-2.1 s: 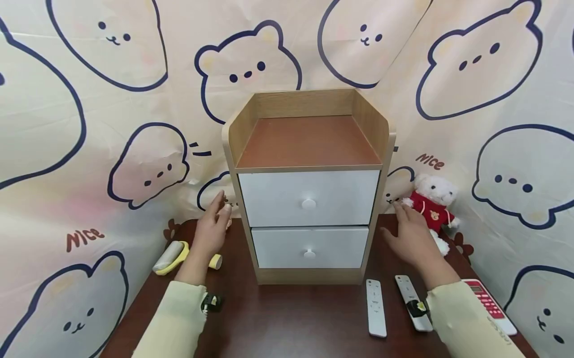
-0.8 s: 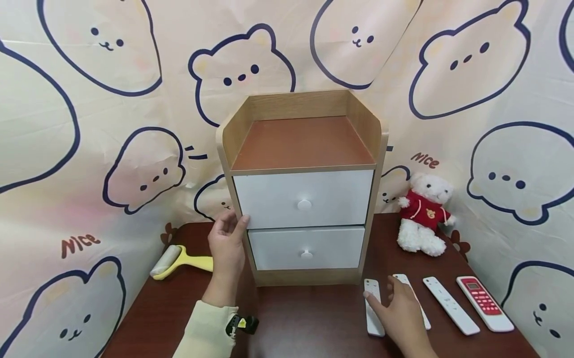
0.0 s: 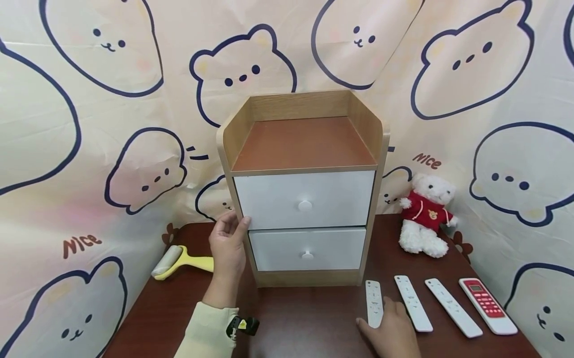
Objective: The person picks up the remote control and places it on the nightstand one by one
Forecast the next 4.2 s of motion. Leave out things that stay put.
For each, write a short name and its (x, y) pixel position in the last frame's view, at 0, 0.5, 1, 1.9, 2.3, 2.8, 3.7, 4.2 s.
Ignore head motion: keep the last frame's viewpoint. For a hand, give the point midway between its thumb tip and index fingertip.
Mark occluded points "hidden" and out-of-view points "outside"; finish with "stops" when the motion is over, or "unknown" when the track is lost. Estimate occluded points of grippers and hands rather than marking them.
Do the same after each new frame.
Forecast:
white remote control: (374, 304) (376, 301) (395, 290) (353, 225) (302, 167) (259, 137) (250, 144) (252, 151)
right hand: (367, 311) (371, 309) (390, 300) (348, 234) (300, 178) (255, 149) (245, 152) (294, 207)

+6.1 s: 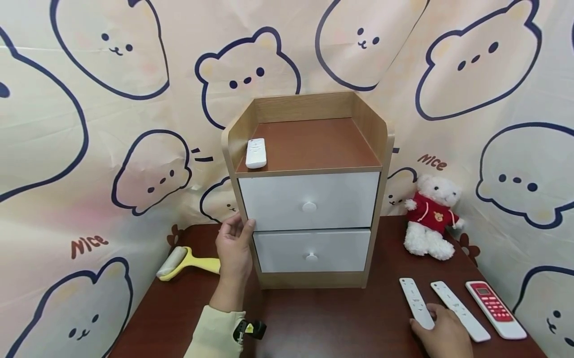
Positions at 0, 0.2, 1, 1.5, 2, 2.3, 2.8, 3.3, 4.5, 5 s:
white remote control: (416, 303) (416, 303) (426, 280) (389, 234) (314, 160) (289, 135) (278, 139) (278, 139) (281, 146) (281, 146)
right hand: (417, 319) (416, 317) (423, 290) (388, 247) (314, 171) (290, 152) (275, 150) (274, 153) (392, 275) (447, 307)

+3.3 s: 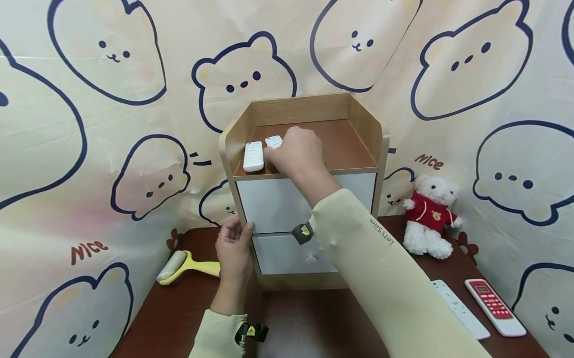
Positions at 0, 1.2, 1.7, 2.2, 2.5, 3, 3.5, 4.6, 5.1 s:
white remote control: (462, 309) (462, 309) (462, 309) (452, 305) (454, 305) (447, 299) (445, 265) (313, 141) (299, 137)
right hand: (271, 155) (391, 274) (447, 306) (458, 319) (464, 323) (451, 314) (451, 274) (316, 151) (301, 151)

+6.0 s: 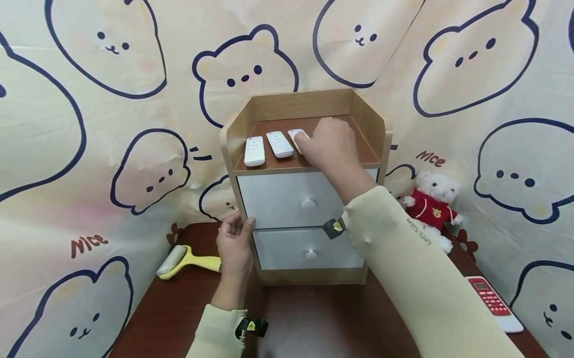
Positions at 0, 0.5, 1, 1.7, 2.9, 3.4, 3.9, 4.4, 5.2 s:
red and white remote control: (494, 303) (494, 303) (494, 303) (494, 303) (482, 297) (453, 257) (408, 197) (350, 125) (332, 137)
right hand: (304, 144) (321, 186) (358, 261) (474, 302) (487, 312) (455, 265) (410, 211) (349, 133) (329, 144)

